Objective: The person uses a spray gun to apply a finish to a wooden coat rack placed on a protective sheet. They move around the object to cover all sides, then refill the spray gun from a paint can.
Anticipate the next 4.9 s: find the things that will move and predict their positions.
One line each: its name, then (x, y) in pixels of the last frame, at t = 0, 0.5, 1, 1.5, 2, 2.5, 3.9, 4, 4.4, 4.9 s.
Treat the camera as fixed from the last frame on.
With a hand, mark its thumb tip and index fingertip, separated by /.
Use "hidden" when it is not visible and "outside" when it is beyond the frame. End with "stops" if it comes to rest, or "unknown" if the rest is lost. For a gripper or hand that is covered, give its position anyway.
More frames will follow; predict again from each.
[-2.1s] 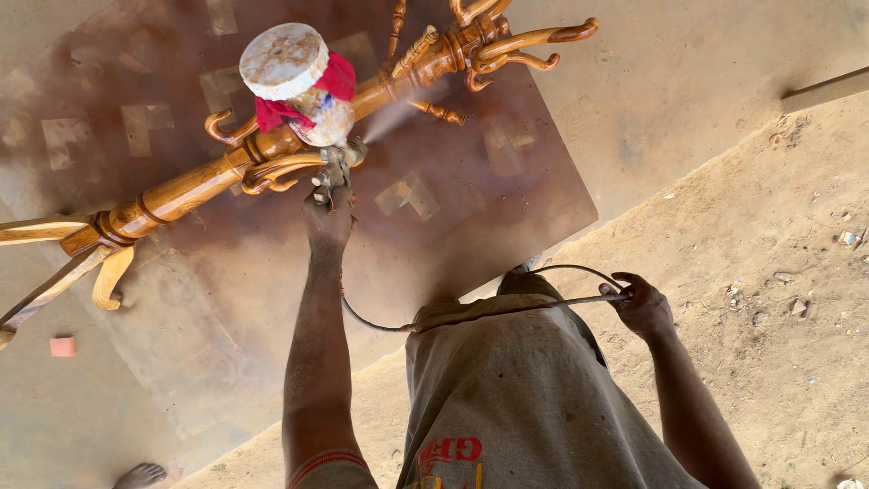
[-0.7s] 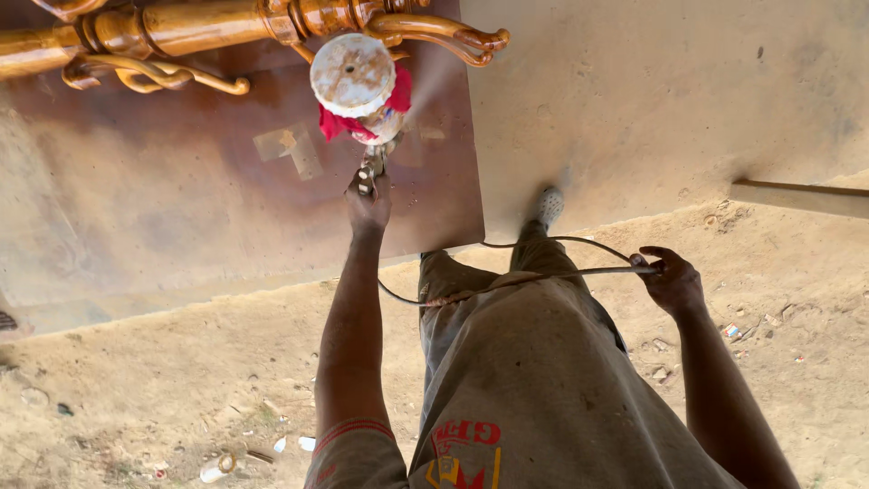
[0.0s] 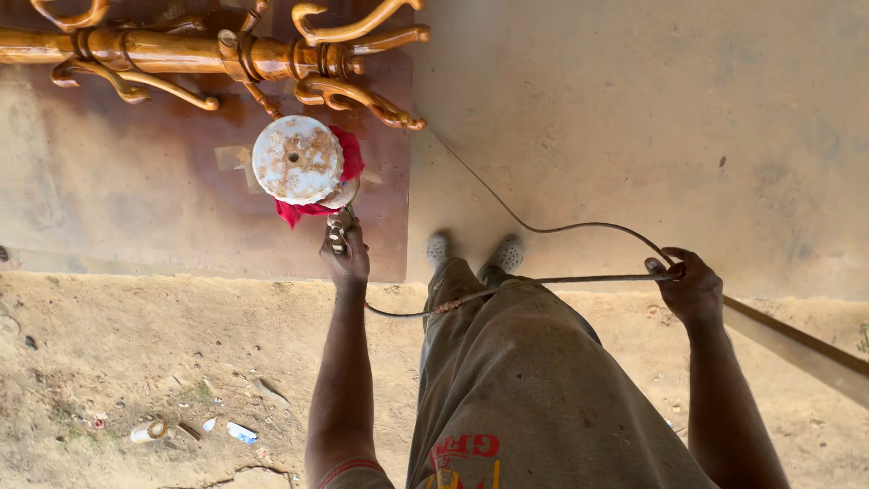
spray gun with white cup and red cloth: (320, 187) (327, 104) (283, 82) (463, 26) outside outside outside outside outside outside
thin air hose: (570, 280) (590, 139) outside outside outside outside outside outside outside outside
left hand: (352, 226)/(355, 221) (378, 161)/(387, 164) (356, 101)/(356, 103) (528, 2)/(528, 18) outside outside outside outside outside outside
right hand: (645, 262)/(669, 255) (687, 63)/(703, 58) outside outside outside outside outside outside outside outside

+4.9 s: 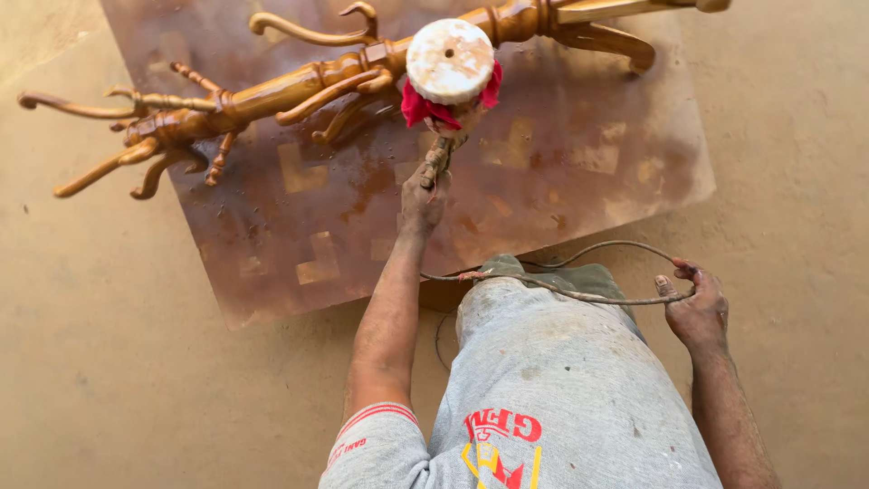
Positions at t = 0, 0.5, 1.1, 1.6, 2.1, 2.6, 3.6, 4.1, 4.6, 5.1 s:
spray gun with white cup and red cloth: (449, 98) (288, 221) (416, 249) (455, 283) (462, 274) (453, 274) (456, 258) (459, 259) (458, 264) (463, 281)
thin air hose: (577, 295) (573, 253) (558, 200) (512, 248) (507, 262) (506, 257) (505, 258) (451, 324) (447, 326) (502, 260)
left hand: (444, 169)/(438, 159) (353, 247)/(358, 251) (469, 286)/(465, 277) (498, 317)/(496, 315) (505, 310)/(503, 309) (497, 309)/(494, 305) (501, 294)/(499, 295) (502, 295)/(501, 298) (502, 297)/(501, 296) (508, 311)/(503, 308)
right hand: (659, 281)/(678, 263) (621, 207)/(623, 187) (704, 28)/(739, 7) outside (725, 18)/(712, 18) (712, 71)/(712, 57) (746, 44)/(736, 56) (728, 92)/(720, 102) outside outside

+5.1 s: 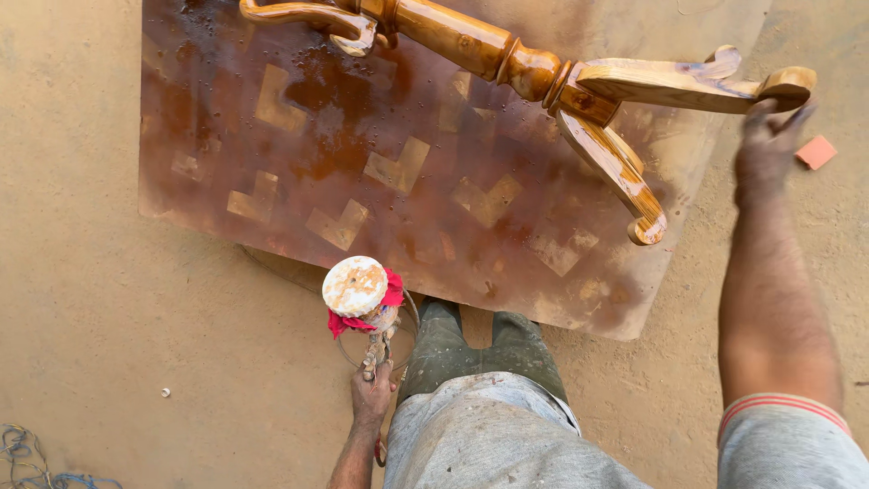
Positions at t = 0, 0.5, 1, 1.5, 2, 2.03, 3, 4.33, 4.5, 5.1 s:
spray gun with white cup and red cloth: (368, 310) (363, 306) (366, 307) (360, 302) (362, 289) (363, 287) (370, 230) (410, 175) (395, 163) (349, 147)
wooden coat rack: (428, 23) (428, 23) (428, 23) (428, 23) (404, 67) (404, 69) (366, 134) stops
thin air hose: (413, 310) (415, 309) (413, 310) (413, 315) (357, 436) (353, 436) (399, 338) (366, 320) (364, 317) (360, 306)
left hand: (388, 359)/(389, 351) (388, 360)/(390, 351) (389, 360)/(391, 351) (385, 356)/(388, 346) (378, 347)/(384, 337) (377, 344)/(384, 335) (365, 304)/(364, 302) (368, 251)/(373, 240) (368, 237)/(367, 230) (335, 226)/(335, 221)
right hand: (769, 91)/(807, 96) (614, 246)/(682, 212) (617, 228)/(655, 210) (605, 273)/(622, 269) (555, 305)/(598, 292) (556, 303)/(601, 291) (561, 423)/(565, 423) (532, 429)/(533, 427) stops

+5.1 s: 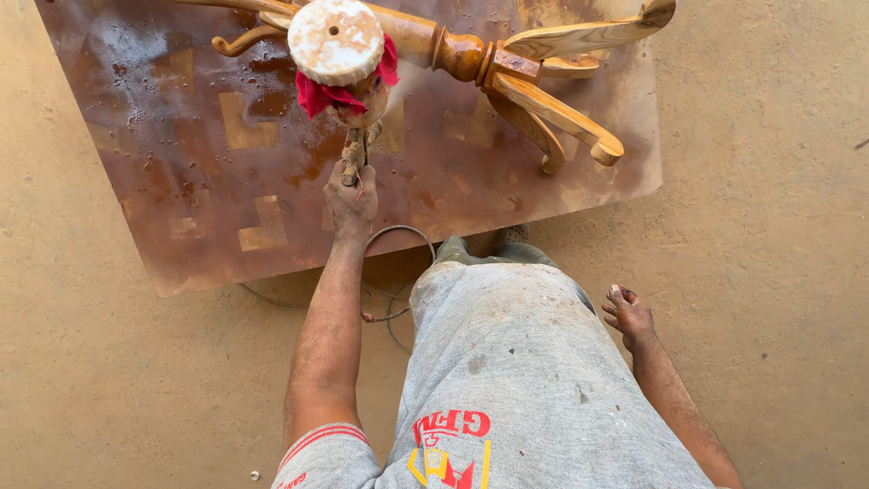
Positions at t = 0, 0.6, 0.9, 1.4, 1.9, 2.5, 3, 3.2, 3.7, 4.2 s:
spray gun with white cup and red cloth: (348, 84) (276, 66) (347, 64) (291, 72) (413, 111) (468, 153) (516, 193) (496, 194) (431, 172) (490, 168)
thin air hose: (418, 234) (398, 228) (395, 226) (397, 227) (418, 240) (364, 242) (396, 252) (413, 261) (490, 330) (479, 333)
left hand: (365, 167)/(362, 166) (309, 130)/(307, 134) (355, 142)/(355, 139) (322, 154)/(322, 149) (410, 186)/(409, 187) (449, 210)/(443, 204) (500, 249)/(492, 240) (503, 250)/(496, 244) (464, 231)/(463, 232) (495, 244)/(500, 251)
right hand: (609, 281)/(612, 285) (609, 290)/(614, 293) (608, 289)/(612, 292) (603, 307)/(604, 313) (616, 293)/(616, 295) (627, 333)/(627, 338) (660, 337)/(656, 338) (671, 336)/(669, 336) (663, 307)/(660, 307) (664, 296)/(658, 299)

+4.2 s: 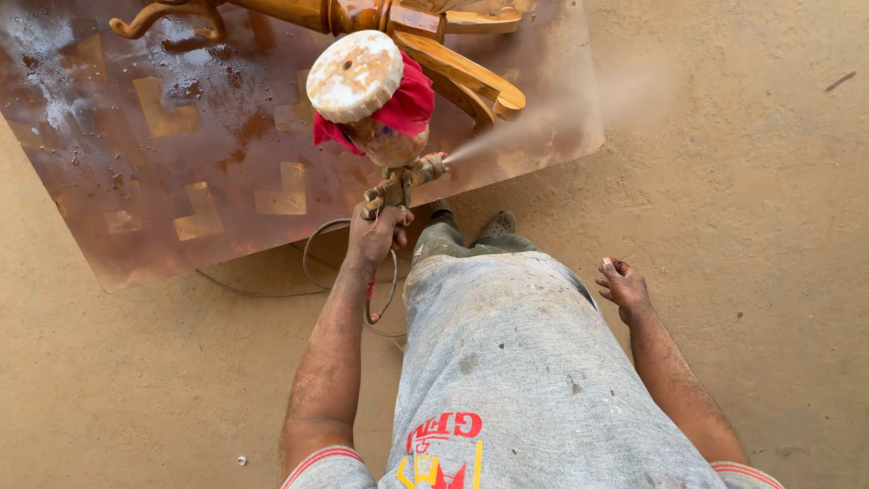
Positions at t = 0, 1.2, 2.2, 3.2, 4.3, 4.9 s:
spray gun with white cup and red cloth: (383, 129) (490, 251) (481, 65) outside outside outside
thin air hose: (387, 302) (460, 319) (540, 246) (594, 129) (746, 0) (764, 38)
left hand: (397, 209)/(406, 216) (529, 270)/(525, 272) (556, 105)/(554, 110) outside outside outside
right hand: (603, 255)/(601, 259) (694, 201)/(689, 200) (829, 43)/(822, 52) outside outside outside

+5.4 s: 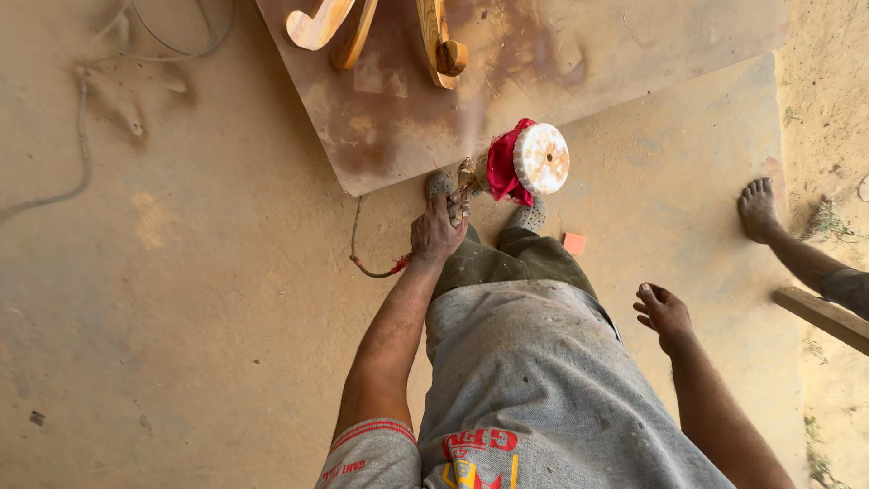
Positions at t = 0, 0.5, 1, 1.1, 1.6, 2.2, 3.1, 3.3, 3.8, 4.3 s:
spray gun with white cup and red cloth: (511, 168) (462, 150) (362, 96) (365, 96) (377, 95) (353, 125) (314, 198) (308, 217) (353, 19) outside
thin air hose: (354, 255) (360, 239) (344, 234) (340, 233) (324, 229) (365, 230) (428, 233) (417, 239) outside (427, 145)
left hand: (470, 204)/(448, 191) (439, 177)/(421, 165) (384, 140)/(379, 131) (381, 145)/(377, 136) (378, 151)/(374, 151) (380, 158)/(373, 156) (378, 212)/(377, 214) (368, 225)/(362, 222) (402, 100)/(395, 96) (407, 28)/(408, 7)
right hand: (639, 280)/(640, 280) (660, 297)/(662, 298) (652, 287)/(658, 287) (647, 286)/(653, 286) (632, 268)/(639, 267) (643, 219)/(650, 221) (644, 155)/(646, 160) (625, 142)/(628, 146) (624, 143)/(626, 149) (583, 137)/(590, 131)

